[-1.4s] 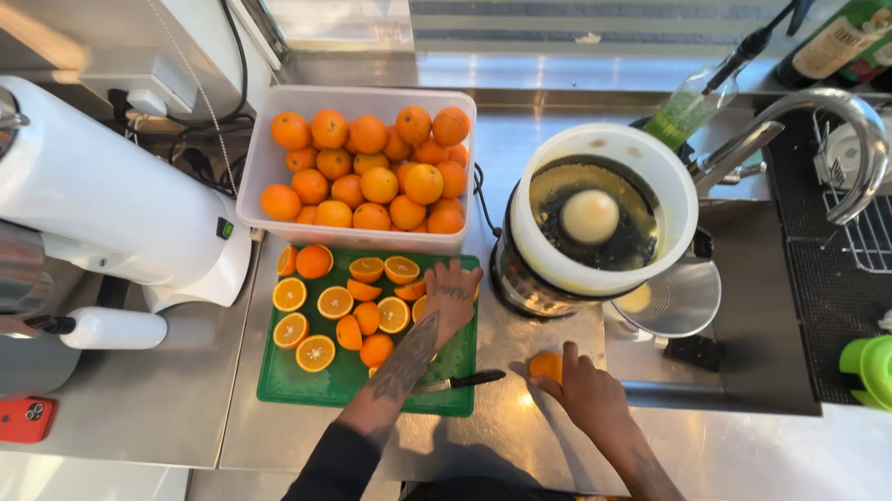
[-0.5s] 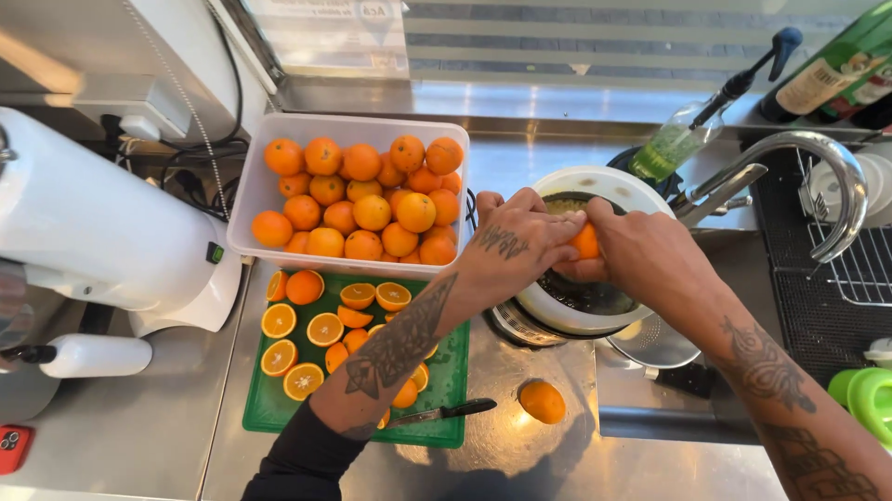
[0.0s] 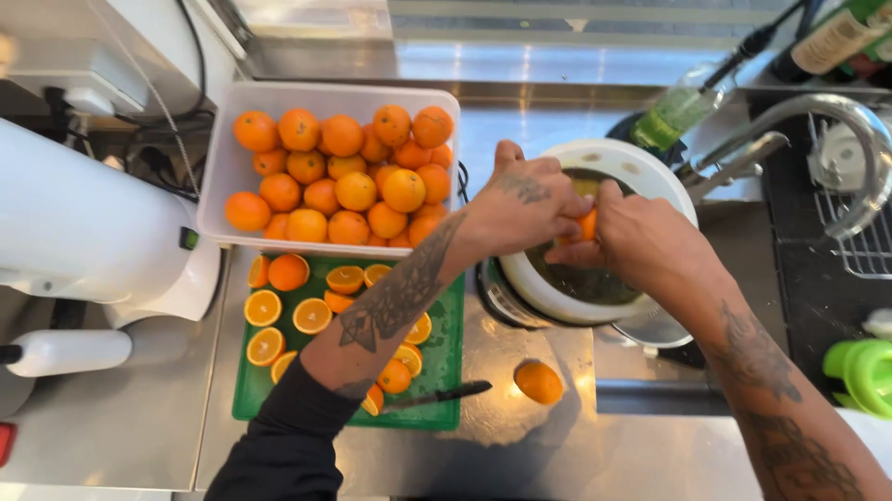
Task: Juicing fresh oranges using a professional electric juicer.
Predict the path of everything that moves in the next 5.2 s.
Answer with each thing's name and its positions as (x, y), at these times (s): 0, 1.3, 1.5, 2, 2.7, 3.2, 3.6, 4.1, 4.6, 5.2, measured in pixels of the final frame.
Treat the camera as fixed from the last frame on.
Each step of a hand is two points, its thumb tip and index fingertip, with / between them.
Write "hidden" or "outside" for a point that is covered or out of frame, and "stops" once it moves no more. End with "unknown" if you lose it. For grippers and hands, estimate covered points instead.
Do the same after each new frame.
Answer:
orange half: (587, 223) (541, 376) (536, 395) (536, 395) (536, 395) (536, 395) hidden hidden hidden hidden
orange half: (417, 328) (445, 343) (520, 361) (587, 232) (574, 244) (632, 321) (527, 383) (531, 386) stops
orange half: (407, 360) (407, 360) (407, 360) (407, 360) (407, 360) (410, 364) (411, 367) (482, 364) (590, 230) (578, 233)
left hand: (575, 232)/(575, 231) (441, 353)/(435, 327) (525, 392)/(497, 358) (556, 247)/(585, 208) (566, 231)/(557, 239) (488, 298)/(460, 259) (423, 399)/(395, 353) (489, 405)/(464, 365) (554, 260)/(581, 215) (569, 238)/(571, 237)
right hand: (553, 256)/(612, 220) (503, 409)/(516, 376) (532, 387)/(539, 316) (560, 258)/(612, 221) (551, 261)/(605, 236) (605, 337)/(656, 319) (513, 399)/(552, 379) (473, 407)/(501, 357) (568, 281)/(622, 216) (560, 247)/(603, 224)

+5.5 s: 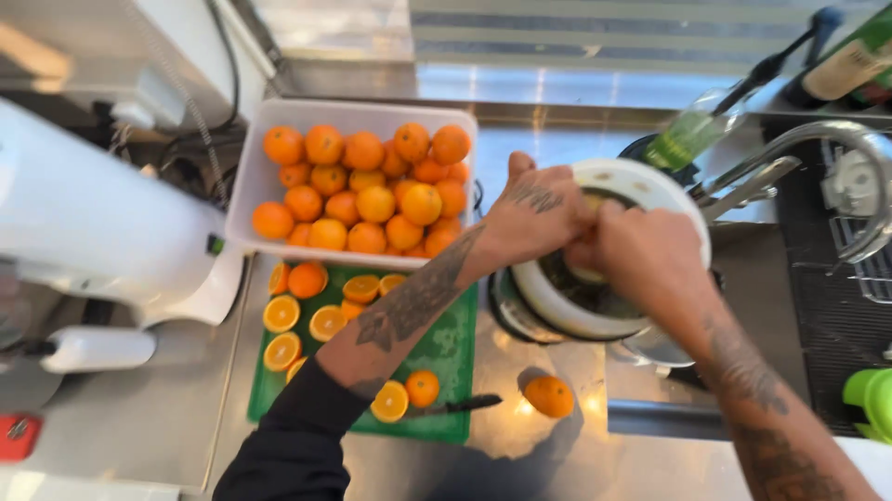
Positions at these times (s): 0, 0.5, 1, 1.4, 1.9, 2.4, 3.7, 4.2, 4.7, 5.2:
orange half: (580, 302) (569, 390) (532, 395) (544, 391) (544, 391) (544, 391) hidden hidden hidden hidden
orange half: (422, 388) (448, 392) (479, 397) (609, 260) (587, 229) (584, 238) outside outside hidden hidden
orange half: (390, 402) (390, 402) (390, 402) (390, 402) (390, 402) (390, 402) (390, 402) (390, 402) (480, 450) (584, 240)
left hand: (574, 227)/(569, 234) (425, 409)/(446, 366) (480, 427)/(486, 370) (607, 309)/(615, 236) (574, 232)/(580, 224) (570, 233)/(561, 239) outside (459, 462)/(482, 431) (494, 485)/(480, 423) (563, 259)/(584, 217)
right hand: (572, 248)/(609, 232) (553, 419)/(588, 393) (507, 437)/(537, 399) (587, 274)/(639, 229) (583, 246)/(611, 217) (558, 261)/(608, 233) outside outside (501, 469)/(521, 418) (562, 262)/(609, 224)

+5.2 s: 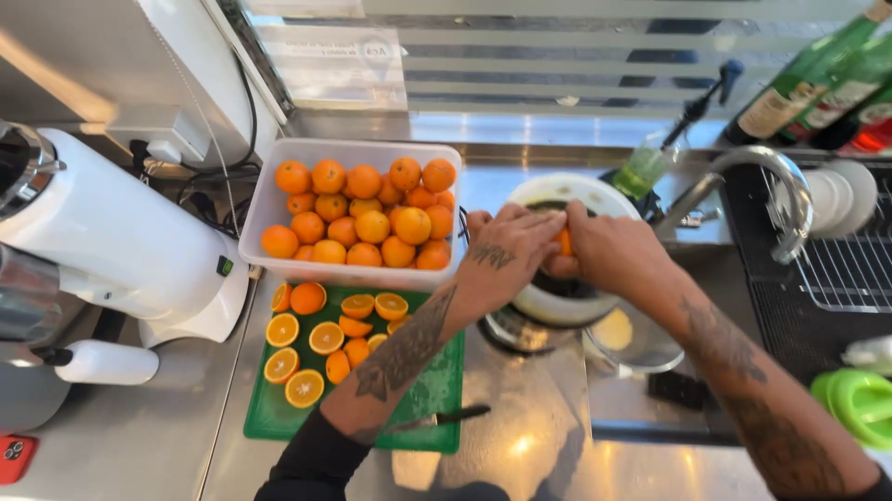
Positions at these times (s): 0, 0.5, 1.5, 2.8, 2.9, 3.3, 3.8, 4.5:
orange half: (564, 241) (559, 248) (525, 410) (524, 393) (524, 393) (524, 393) (524, 393) hidden
orange half: hidden hidden hidden (564, 237) (563, 235) (565, 228) (533, 394) (511, 383)
orange half: (413, 336) (413, 336) (413, 336) (413, 336) (413, 336) (413, 336) (421, 330) (560, 277)
left hand: (547, 253)/(562, 217) (549, 242)/(558, 243) (383, 378)/(392, 345) (550, 236)/(548, 236) (552, 242)/(538, 243) (552, 229)/(548, 232) (410, 343)/(435, 317) (551, 297)/(552, 252)
right hand: (548, 261)/(585, 228) (542, 264)/(581, 236) (512, 422)/(546, 403) (546, 258)/(583, 237) (539, 253)/(584, 235) (552, 244)/(583, 229) (521, 401)/(556, 396) (538, 306)/(583, 262)

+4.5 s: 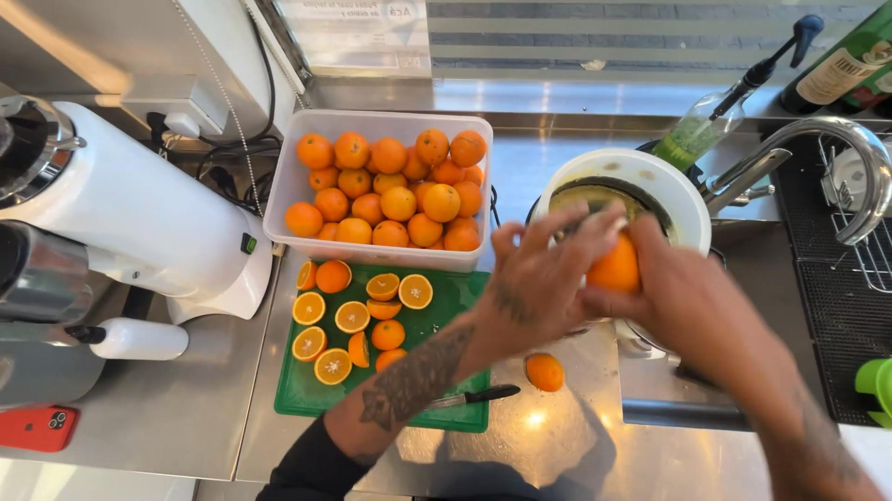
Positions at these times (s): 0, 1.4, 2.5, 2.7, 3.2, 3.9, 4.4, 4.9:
orange half: (613, 264) (682, 315) (550, 363) (550, 363) (550, 363) (550, 363) hidden hidden
orange half: (415, 291) hidden (603, 200) (605, 202) (602, 213) (626, 228) (543, 370) (542, 369)
orange half: (392, 362) (392, 362) (392, 362) (392, 362) (392, 362) (392, 362) (436, 356) (498, 347)
left hand: (603, 287)/(610, 239) (516, 254)/(502, 245) (558, 227)/(601, 177) (588, 213)/(613, 181) (593, 204)/(598, 200) (566, 229)/(570, 187) (397, 371)/(395, 340) (503, 387)/(503, 324)
right hand: (586, 294)/(637, 247) (657, 328)/(700, 311) (579, 220)/(633, 195) (587, 221)/(628, 195) (581, 227)/(624, 204) (609, 242)/(649, 225) (536, 370)/(569, 366) (492, 379)/(523, 336)

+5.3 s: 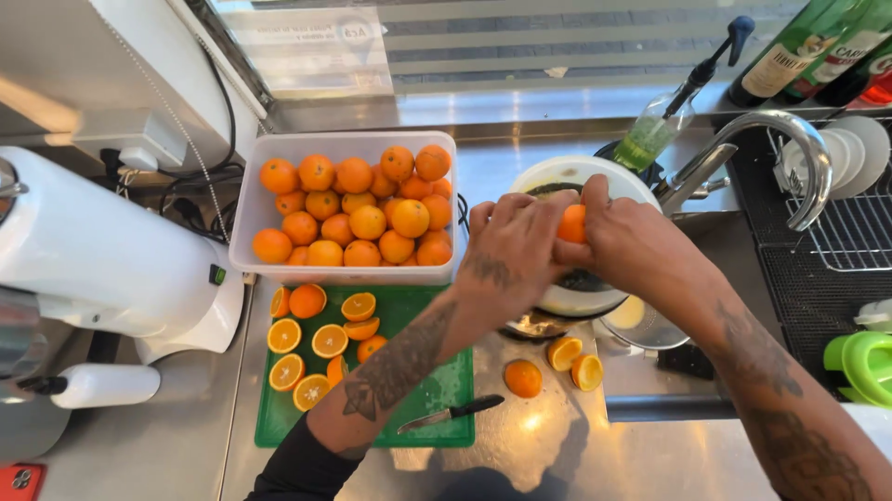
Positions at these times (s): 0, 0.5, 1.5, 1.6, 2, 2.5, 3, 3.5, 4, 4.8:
orange half: (523, 377) (523, 377) (523, 377) (523, 377) (523, 377) (523, 377) (523, 377) (523, 377) (527, 371) outside
orange half: (573, 224) (571, 212) (610, 347) (567, 395) (560, 404) (551, 416) (551, 416) (551, 416) (551, 416) outside
orange half: (372, 349) hidden hidden hidden (420, 351) (567, 220) (563, 211) (567, 220) (594, 355) outside
left hand: (551, 253)/(570, 198) (556, 211)/(560, 209) (399, 331)/(404, 296) (366, 350)/(378, 332) (419, 374)/(415, 328) (546, 254)/(559, 195) (555, 213)/(550, 221) (564, 219)/(555, 222) (557, 456)/(562, 386) outside
right hand: (554, 248)/(603, 194) (557, 229)/(591, 197) (605, 373)/(632, 329) (564, 410)/(585, 389) (506, 402)/(524, 384) (548, 246)/(586, 200) (545, 232)/(580, 207) (557, 226)/(589, 207) (583, 370)/(607, 346) outside

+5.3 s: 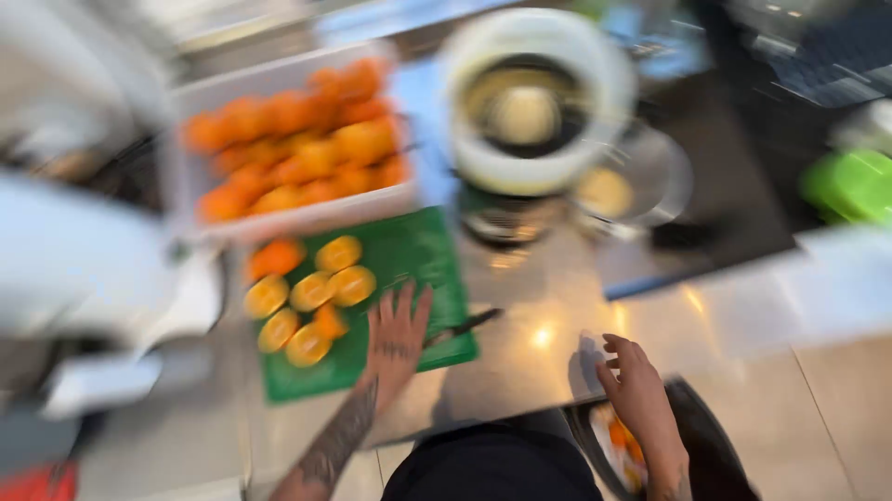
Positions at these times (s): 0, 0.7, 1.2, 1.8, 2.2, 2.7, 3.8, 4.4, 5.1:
orange half: (351, 285) (426, 183) (477, 77) (480, 76) (488, 83) (487, 282) (465, 261) (465, 261) hidden
orange half: (337, 253) (337, 253) (337, 253) (337, 253) (337, 253) (313, 241) (488, 85) (480, 49) (480, 288)
left hand: (416, 322)/(425, 286) (446, 209)/(394, 156) (458, 84)/(463, 47) (470, 65)/(468, 77) (415, 81)/(413, 74) (306, 247)/(316, 226) (467, 76)/(477, 62) (459, 44)/(464, 46) (304, 324)/(290, 299)
right hand: (597, 363)/(607, 336) (420, 221)/(450, 154) (471, 105)/(493, 52) (471, 109)/(508, 56) (480, 104)/(525, 69) (478, 296)/(504, 261) (469, 100)/(500, 57) (466, 77)/(504, 54) (459, 301)/(494, 269)

